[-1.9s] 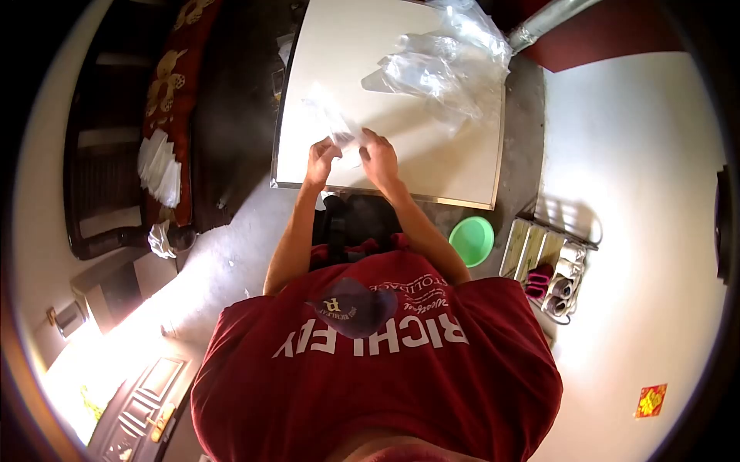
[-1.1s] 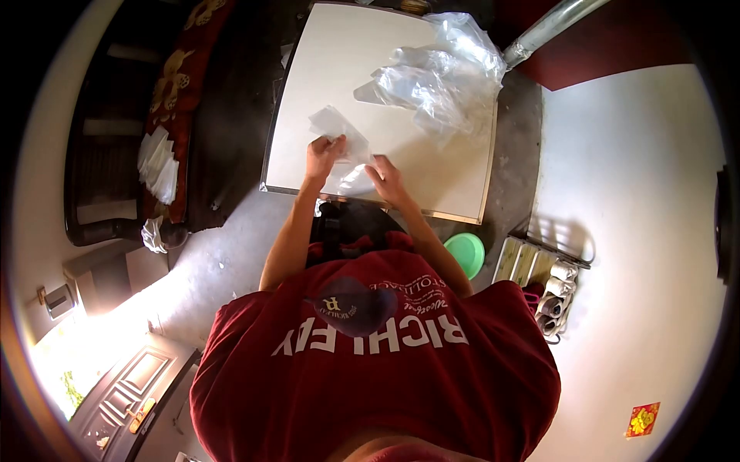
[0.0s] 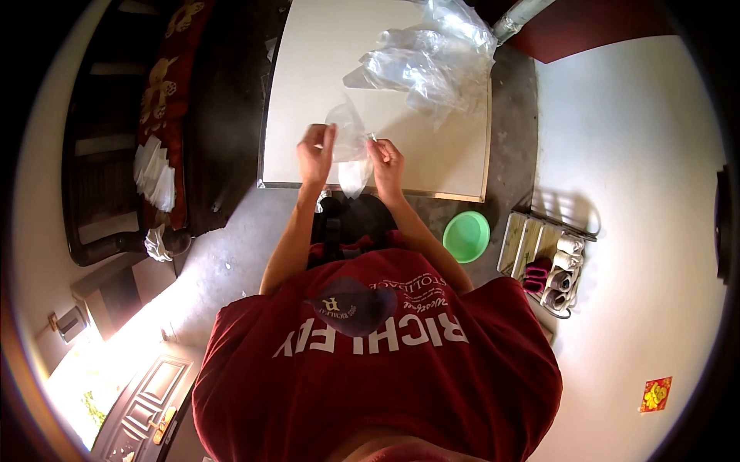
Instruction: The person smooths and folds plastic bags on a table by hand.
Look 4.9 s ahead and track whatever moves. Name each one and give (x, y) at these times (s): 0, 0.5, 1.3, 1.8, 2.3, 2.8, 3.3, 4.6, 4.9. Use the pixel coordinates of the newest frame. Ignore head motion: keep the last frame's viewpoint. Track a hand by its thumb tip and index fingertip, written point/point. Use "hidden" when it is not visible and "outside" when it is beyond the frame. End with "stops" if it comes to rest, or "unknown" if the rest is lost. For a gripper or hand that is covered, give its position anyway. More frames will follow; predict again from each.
clear plastic bag: (350, 144) (352, 144) (333, 141) (328, 166) (334, 122) (340, 142) (342, 148) (338, 143) (337, 143)
left hand: (335, 127)/(331, 134) (322, 130)/(329, 131) (306, 128)/(313, 126) (273, 148)/(277, 145) (255, 122)/(260, 119) (278, 168)/(283, 167) (289, 179)/(291, 178) (314, 133)/(306, 113) (317, 131)/(311, 111)
right hand: (369, 144)/(368, 146) (387, 141)/(385, 146) (335, 169)/(342, 157) (387, 171)/(388, 168) (418, 125)/(420, 124) (400, 164)/(402, 162) (395, 177)/(397, 176) (369, 140)/(376, 122) (370, 137)/(376, 117)

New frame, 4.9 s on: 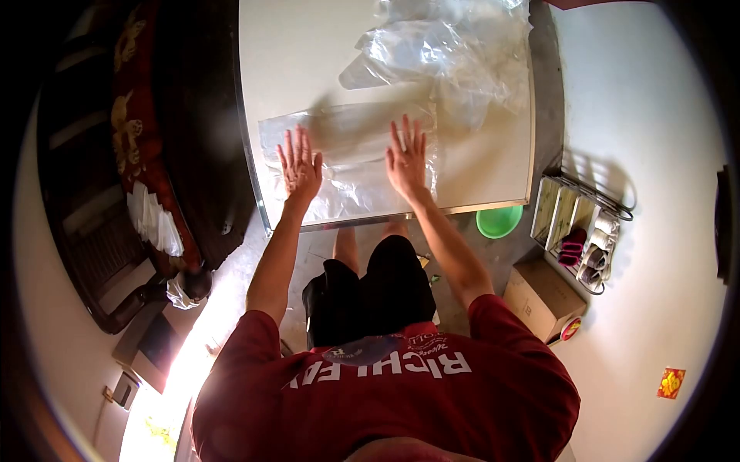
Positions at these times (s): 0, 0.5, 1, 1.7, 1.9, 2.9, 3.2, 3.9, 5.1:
clear plastic bag: hidden hidden (453, 105) (455, 92) (473, 89) (462, 128) (447, 147) (370, 132) (359, 181)
left hand: (320, 153)/(305, 130) (309, 177)/(293, 156) (356, 203)/(353, 179) (415, 170)/(409, 165) (434, 140)/(432, 143) (435, 137)/(425, 157) (394, 151)/(387, 185) (327, 175)/(344, 168) (279, 196)/(295, 183)
right hand: (390, 148)/(394, 124) (401, 168)/(408, 144) (430, 170)/(439, 161) (463, 117)/(465, 126) (480, 122)/(480, 132) (496, 128)/(486, 135) (503, 121)/(492, 134) (379, 197)/(377, 190) (398, 205)/(402, 203)

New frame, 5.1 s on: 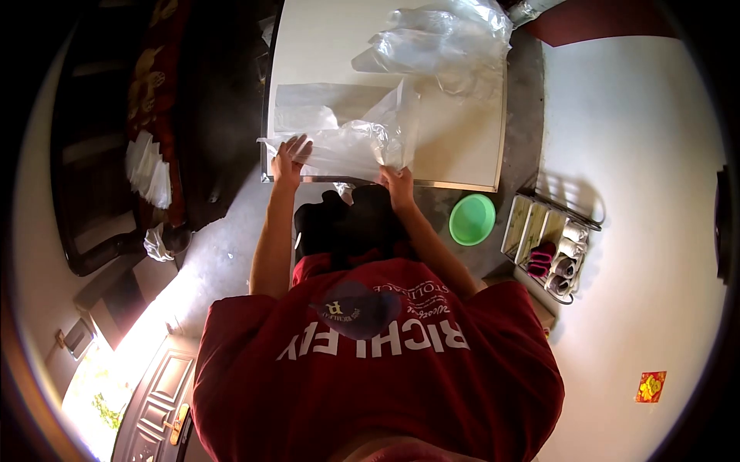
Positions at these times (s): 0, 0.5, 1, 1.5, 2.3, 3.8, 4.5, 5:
clear plastic bag: (353, 143) (339, 142) (340, 142) (340, 140) (344, 134) stops
left hand: (282, 144)/(298, 138) (281, 164)/(289, 160) (276, 169)/(281, 167) (265, 153)/(269, 148) (269, 167)/(268, 168) (320, 124)/(310, 104) (306, 143)/(298, 121) (313, 165)/(311, 139)
right hand: (382, 168)/(385, 168) (389, 161)/(390, 164) (396, 162)/(398, 169) (394, 151)/(394, 152) (401, 165)/(409, 177) (369, 128)/(377, 109) (391, 172)/(410, 159) (405, 174)/(409, 178)

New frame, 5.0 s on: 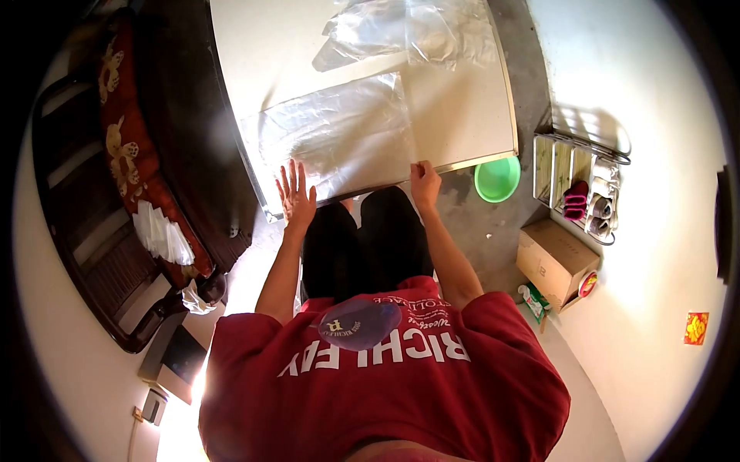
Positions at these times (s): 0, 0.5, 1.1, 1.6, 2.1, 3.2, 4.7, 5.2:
clear plastic bag: hidden hidden hidden hidden (423, 40) (441, 51) (354, 152) (366, 199)
left hand: (313, 187)/(300, 163) (313, 174)/(299, 153) (282, 129)/(251, 118) (339, 173)/(327, 146) (391, 135)/(386, 118) (442, 104)/(437, 92) (307, 197)/(312, 189) (337, 223)/(346, 206)
right hand: (413, 165)/(419, 168) (374, 164)/(375, 143) (355, 137)/(354, 114) (385, 153)/(390, 137) (433, 117)/(436, 108) (467, 86)/(462, 88) (407, 192)/(411, 193) (396, 174)/(397, 175)

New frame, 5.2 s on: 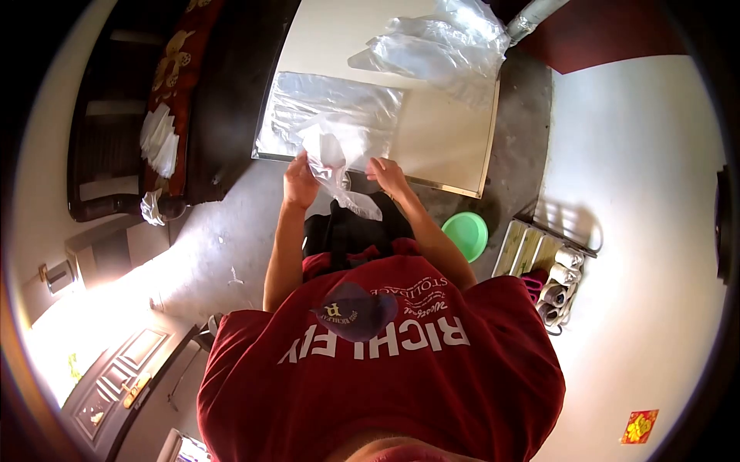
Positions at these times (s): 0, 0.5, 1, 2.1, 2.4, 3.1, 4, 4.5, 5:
clear plastic bag: (335, 167) (311, 171) (327, 131) (330, 115) (340, 113) (316, 112) (329, 117) (330, 124) (332, 126)
left hand: (305, 153)/(318, 147) (252, 180)/(261, 161) (264, 148)/(260, 146) (307, 137)/(319, 152) (314, 119)/(328, 123) (244, 117)/(253, 112) (255, 136)/(260, 138) (263, 145)/(264, 146) (264, 144)/(265, 146)
right hand: (369, 161)/(369, 166) (342, 162)/(334, 164) (365, 137)/(353, 129) (361, 144)/(355, 134) (363, 142)/(357, 136) (383, 118)/(372, 117) (378, 153)/(374, 158) (373, 162)/(374, 166) (382, 169)/(381, 174)

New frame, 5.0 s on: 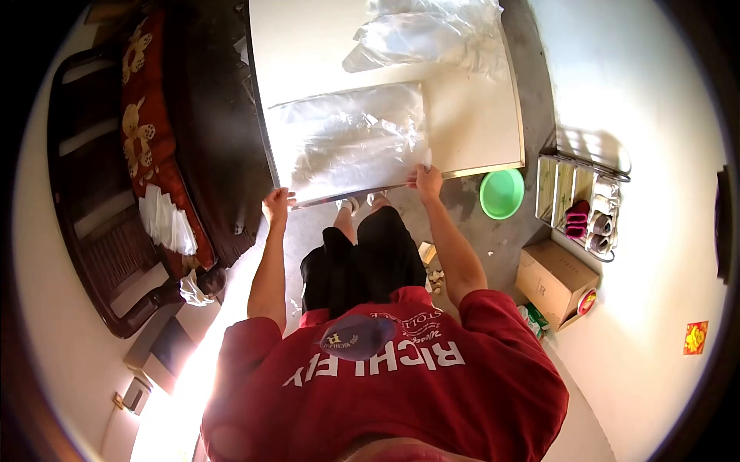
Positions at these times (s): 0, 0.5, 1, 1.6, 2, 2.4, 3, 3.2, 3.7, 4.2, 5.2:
clear plastic bag: hidden hidden hidden hidden hidden hidden hidden hidden hidden (458, 52) (463, 74)
left hand: (286, 189)/(287, 189) (287, 190)/(287, 196) (288, 189)/(277, 192) (347, 149)/(339, 124) (313, 147)/(294, 132) (297, 135)/(278, 120) (323, 167)/(303, 148) (346, 180)/(336, 154) (414, 170)/(414, 146) (464, 138)/(458, 121) (452, 97)/(451, 98)
right hand: (418, 166)/(417, 170) (419, 164)/(422, 168) (425, 167)/(437, 169) (364, 129)/(363, 109) unknown

